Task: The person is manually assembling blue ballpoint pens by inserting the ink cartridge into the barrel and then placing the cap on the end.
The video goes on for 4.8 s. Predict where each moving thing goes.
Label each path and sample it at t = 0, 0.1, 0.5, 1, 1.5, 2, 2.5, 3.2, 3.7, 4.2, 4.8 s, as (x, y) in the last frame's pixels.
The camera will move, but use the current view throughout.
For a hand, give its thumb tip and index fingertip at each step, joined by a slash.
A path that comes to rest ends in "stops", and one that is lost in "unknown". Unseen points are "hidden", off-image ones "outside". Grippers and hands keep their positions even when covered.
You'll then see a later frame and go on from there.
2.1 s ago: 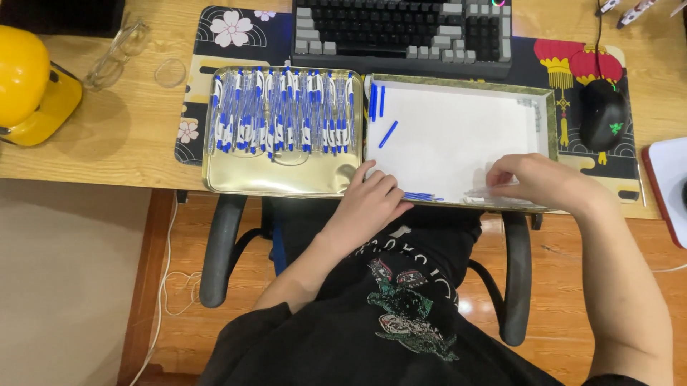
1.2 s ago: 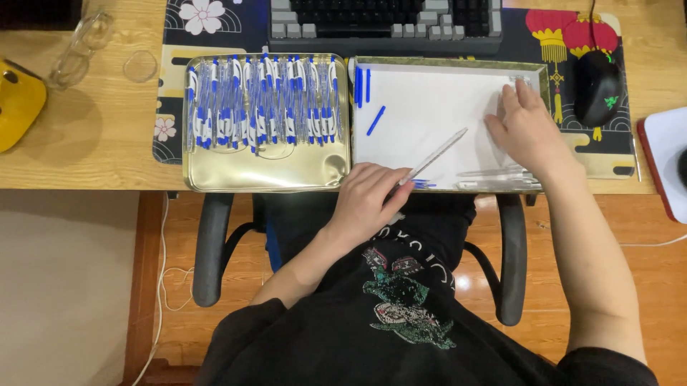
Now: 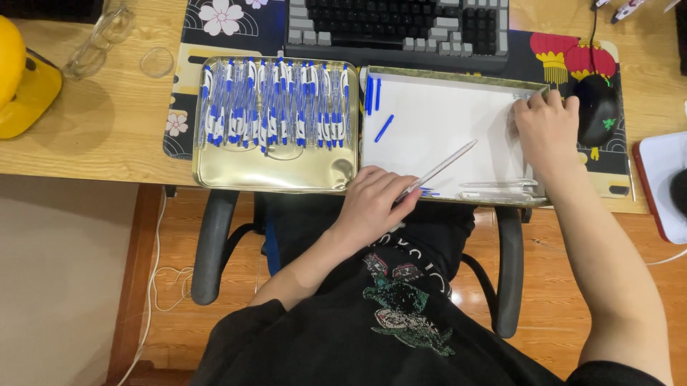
clear pen barrel with white clip: (437, 169) (438, 169) (438, 169) (437, 168) (419, 148) (385, 196) (394, 199) (403, 199) (401, 198) (374, 178) (382, 179)
small metal spring: hidden hidden hidden hidden hidden hidden (508, 136) (508, 136) (491, 141) (481, 143) hidden
left hand: (419, 192)/(416, 184) (419, 191)/(416, 183) (418, 190)/(415, 183) (417, 188)/(415, 177) (398, 176)/(388, 159) (392, 194)/(391, 187) (422, 204)/(427, 185) (420, 200)/(423, 188) (418, 198)/(422, 186) (393, 175)/(398, 164) (399, 179)/(402, 168)
right hand: (537, 117)/(530, 114) (537, 117)/(530, 113) (534, 120)/(529, 110) (534, 116)/(524, 110) (554, 102)/(536, 97) (545, 111)/(523, 100) (443, 194)/(428, 183) (432, 198)/(420, 178) (447, 173)/(441, 144) (488, 142)/(481, 149) (421, 193)/(420, 183)

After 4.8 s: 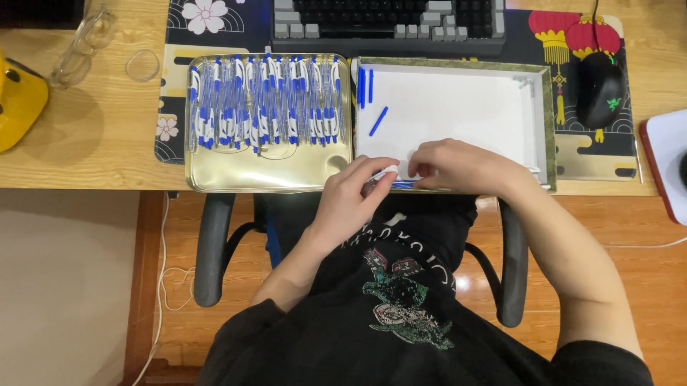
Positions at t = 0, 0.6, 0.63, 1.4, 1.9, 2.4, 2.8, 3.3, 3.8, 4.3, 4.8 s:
clear pen barrel with white clip: (376, 177) (367, 172) (368, 170) (368, 181) (384, 192) (378, 188) (376, 187) (365, 177) (372, 179) (381, 188) (380, 190)
thin blue ink refill: (412, 182) (416, 165) (416, 166) (422, 175) (462, 171) (447, 172) (431, 171) hidden hidden hidden hidden
blue pen plunger cap: (378, 121) (378, 121) (378, 121) (378, 121) (378, 121) (378, 121) (378, 121) (382, 127) (420, 131) (421, 179) (416, 181)
left hand: (392, 176)/(395, 165) (388, 173)/(388, 159) (389, 173)/(387, 159) (390, 181)/(391, 174) (405, 190)/(410, 181) (399, 188)/(401, 177) (396, 185)/(398, 176) (384, 176)/(384, 168) (393, 179)/(394, 169) (403, 188)/(406, 179) (401, 188)/(404, 181)
right hand: (417, 188)/(417, 178) (436, 174)/(438, 173) (439, 175)/(440, 173) (451, 183)/(447, 183) (423, 184)/(424, 179) (415, 183)/(415, 178) (403, 182)/(403, 171) (399, 147)/(377, 127) (422, 142)/(413, 125) (415, 185)/(417, 175) (412, 186)/(410, 178)

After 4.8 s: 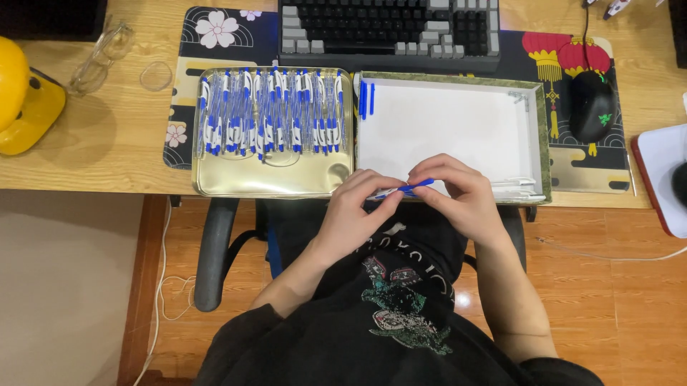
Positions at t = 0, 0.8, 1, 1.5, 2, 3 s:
clear pen barrel with white clip: (381, 194) (388, 201) (385, 201) (387, 201) (386, 199) (351, 200)
blue pen plunger cap: (415, 186) (407, 196) (406, 197) (407, 196) (405, 194) (355, 191)
left hand: (401, 192)/(403, 185) (409, 201)/(411, 191) (409, 201)/(410, 190) (409, 201)/(410, 190) (408, 199)/(408, 189) (358, 166)/(370, 199)
right hand: (412, 190)/(409, 183) (415, 200)/(414, 194) (418, 200)/(413, 194) (415, 202)/(412, 194) (414, 200)/(409, 195) (379, 237)/(366, 233)

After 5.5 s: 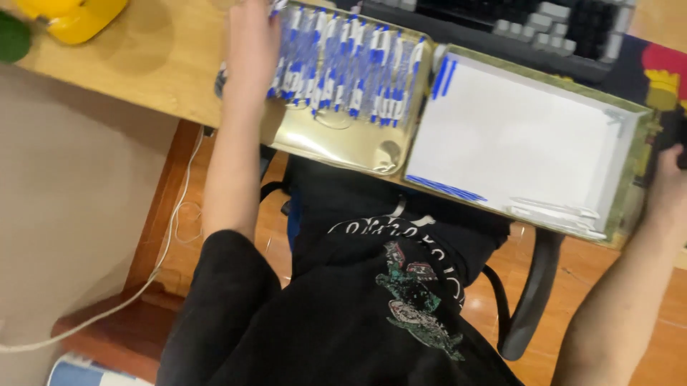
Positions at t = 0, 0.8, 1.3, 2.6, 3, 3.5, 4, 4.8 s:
clear pen barrel with white clip: (274, 21) (257, 29) stops
clear pen barrel with white clip: (554, 207) (554, 207) (554, 207) (489, 191) (493, 187) (490, 186) (491, 185) (486, 187)
small metal spring: hidden hidden hidden hidden hidden hidden (564, 100) (539, 117)
black computer mouse: (674, 134) outside outside stops
left hand: (268, 16)/(269, 4) (261, 18)/(260, 12) (465, 194)/(471, 166) (479, 207)/(479, 192) (472, 202)/(465, 191) (470, 199)/(462, 189) (470, 198)/(463, 188) (465, 198)/(471, 182)
right hand: (681, 148)/outside (675, 127)/outside outside (497, 198)/(491, 182) (550, 140)/(569, 110) (554, 126)/(580, 107) (529, 128)/(545, 107) (543, 148)/(536, 127)

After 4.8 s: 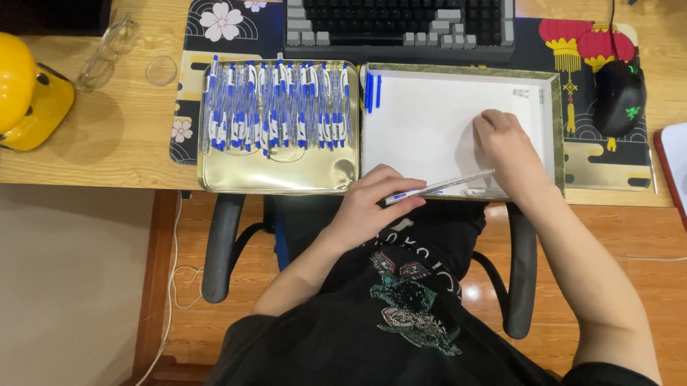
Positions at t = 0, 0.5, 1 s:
clear pen barrel with white clip: (440, 187) (335, 149) (399, 200)
small metal spring: (482, 115) (463, 140) (430, 198)
left hand: (421, 200)/(422, 184) (328, 161)/(313, 167) (415, 209)/(411, 193)
right hand: (493, 141)/(481, 124) (469, 142)/(462, 136) (443, 198)/(443, 197)

